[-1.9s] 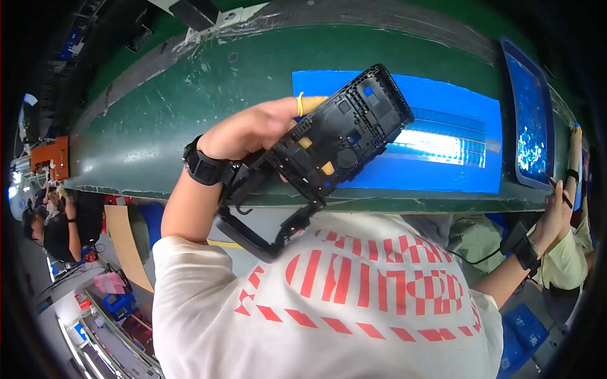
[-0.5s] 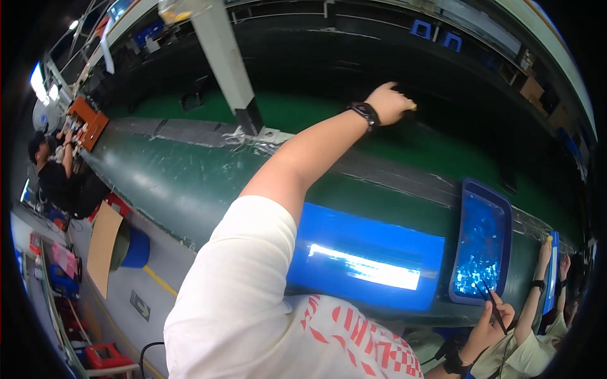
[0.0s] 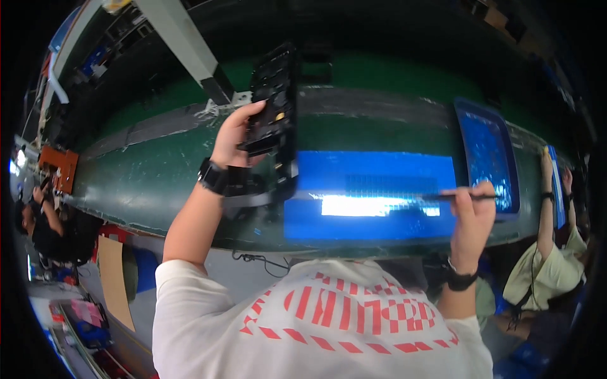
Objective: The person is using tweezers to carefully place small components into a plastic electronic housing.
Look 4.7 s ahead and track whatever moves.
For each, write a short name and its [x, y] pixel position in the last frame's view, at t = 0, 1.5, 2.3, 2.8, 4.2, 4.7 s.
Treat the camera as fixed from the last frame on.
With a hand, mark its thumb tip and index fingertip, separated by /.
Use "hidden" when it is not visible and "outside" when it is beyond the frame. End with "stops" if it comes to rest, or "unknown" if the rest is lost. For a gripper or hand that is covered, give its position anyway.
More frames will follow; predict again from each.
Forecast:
black tweezers: [460, 197] [402, 151] [340, 157] [332, 157] [336, 159] [329, 162]
black plastic housing: [272, 118] [317, 186] [325, 192] hidden [301, 231] [301, 234]
left hand: [260, 105]/[277, 106] [301, 191]/[301, 142] [300, 212]/[296, 142] unknown
right hand: [460, 194]/[473, 192] [405, 138]/[416, 138] [340, 140]/[354, 134] [335, 141]/[351, 134] [332, 165]/[338, 158] [325, 163]/[333, 153]

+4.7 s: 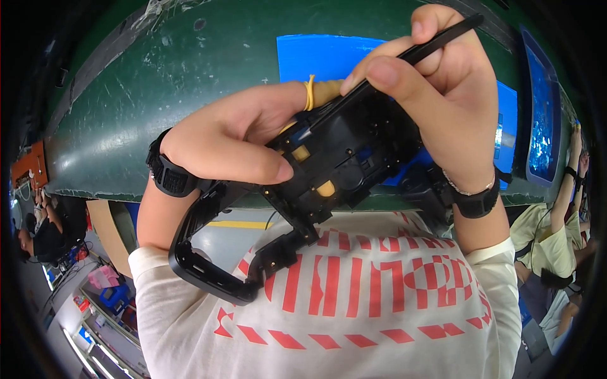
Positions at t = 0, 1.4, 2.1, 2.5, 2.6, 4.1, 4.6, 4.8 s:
black tweezers: [394, 66] [557, 180] [561, 189] [555, 180] [557, 178] [466, 76] [455, 73] [455, 72]
black plastic housing: [318, 175] [287, 24] outside hidden hidden hidden hidden hidden
black plastic housing: hidden hidden outside hidden hidden [392, 112] [389, 121] [380, 121]
left hand: [287, 175]/[348, 110] [274, 19]/outside outside unknown
right hand: [388, 68]/[400, 51] [558, 175]/[563, 182] [561, 185]/[566, 193] [561, 183]/[563, 183] [564, 180]/[565, 179] [486, 55]/[496, 51] [463, 58]/[486, 52] [466, 56]/[489, 49]

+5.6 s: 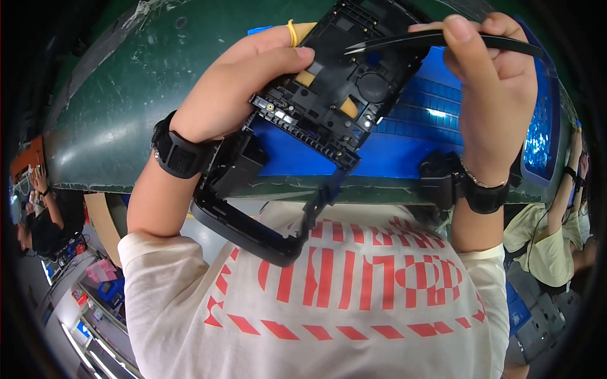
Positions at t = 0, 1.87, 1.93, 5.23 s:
black tweezers: [441, 38] [564, 126] [568, 157] [541, 196]
black plastic housing: [318, 114] [324, 124] [327, 114] hidden
left hand: [312, 55]/[335, 40] [296, 142]/[349, 65] [293, 129]/[347, 42] unknown
right hand: [453, 27]/[474, 27] [566, 122]/[560, 113] [567, 143]/[564, 139] [523, 187]/[543, 185]

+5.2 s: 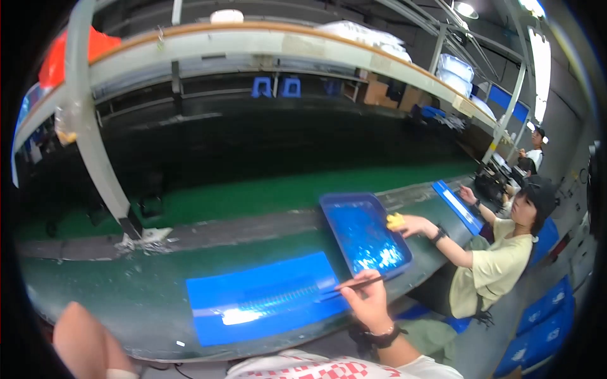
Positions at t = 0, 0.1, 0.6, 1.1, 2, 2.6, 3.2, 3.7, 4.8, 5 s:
black tweezers: [358, 283] [348, 283] [375, 276] [385, 281] [384, 279] [397, 265] [384, 243] [400, 237] [340, 293] [340, 293]
right hand: [343, 290]/[356, 279] [339, 286]/[350, 274] [374, 276]/[377, 274] [391, 279]/[388, 277] [389, 277]/[391, 278] [388, 264]/[396, 265] [377, 252]/[382, 247] [392, 242]/[395, 240] [349, 294]/[344, 284] [349, 294]/[345, 285]

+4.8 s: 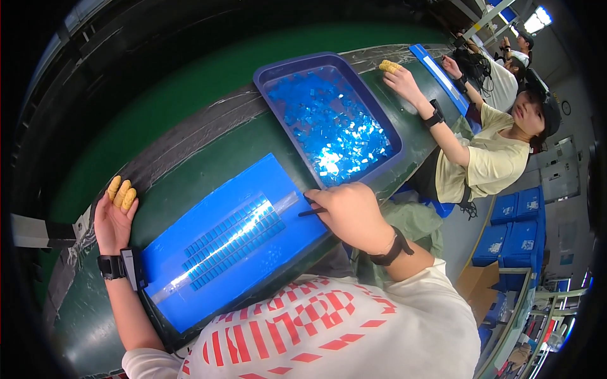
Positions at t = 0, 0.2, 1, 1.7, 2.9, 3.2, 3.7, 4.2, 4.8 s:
black tweezers: [313, 211] [312, 211] [305, 210] [436, 111] [380, 135] [392, 135] [399, 135] [391, 137] [381, 141]
right hand: [325, 211]/[315, 197] [326, 211]/[317, 199] [317, 210]/[315, 205] [425, 127]/[418, 121] [374, 144]/[379, 144] [380, 142]/[385, 150] [396, 138]/[396, 137] [370, 151]/[371, 141] [368, 147]/[369, 142]

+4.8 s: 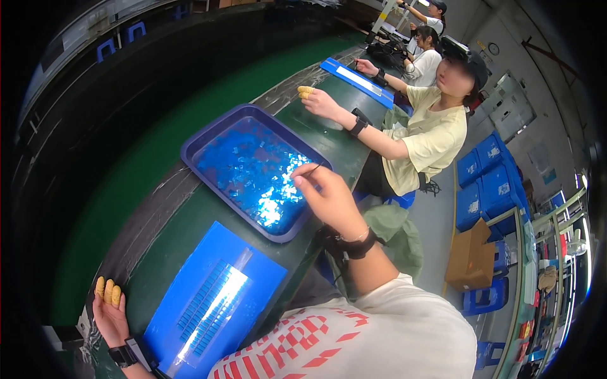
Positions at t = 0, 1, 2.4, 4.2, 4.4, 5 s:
black tweezers: [306, 174] [294, 175] [307, 174] [334, 159] [342, 153] hidden
right hand: [296, 185]/[297, 180] [287, 200]/[288, 193] [297, 189]/[298, 185] [326, 163]/[330, 160] [337, 153]/[342, 151] [281, 212]/[284, 205]

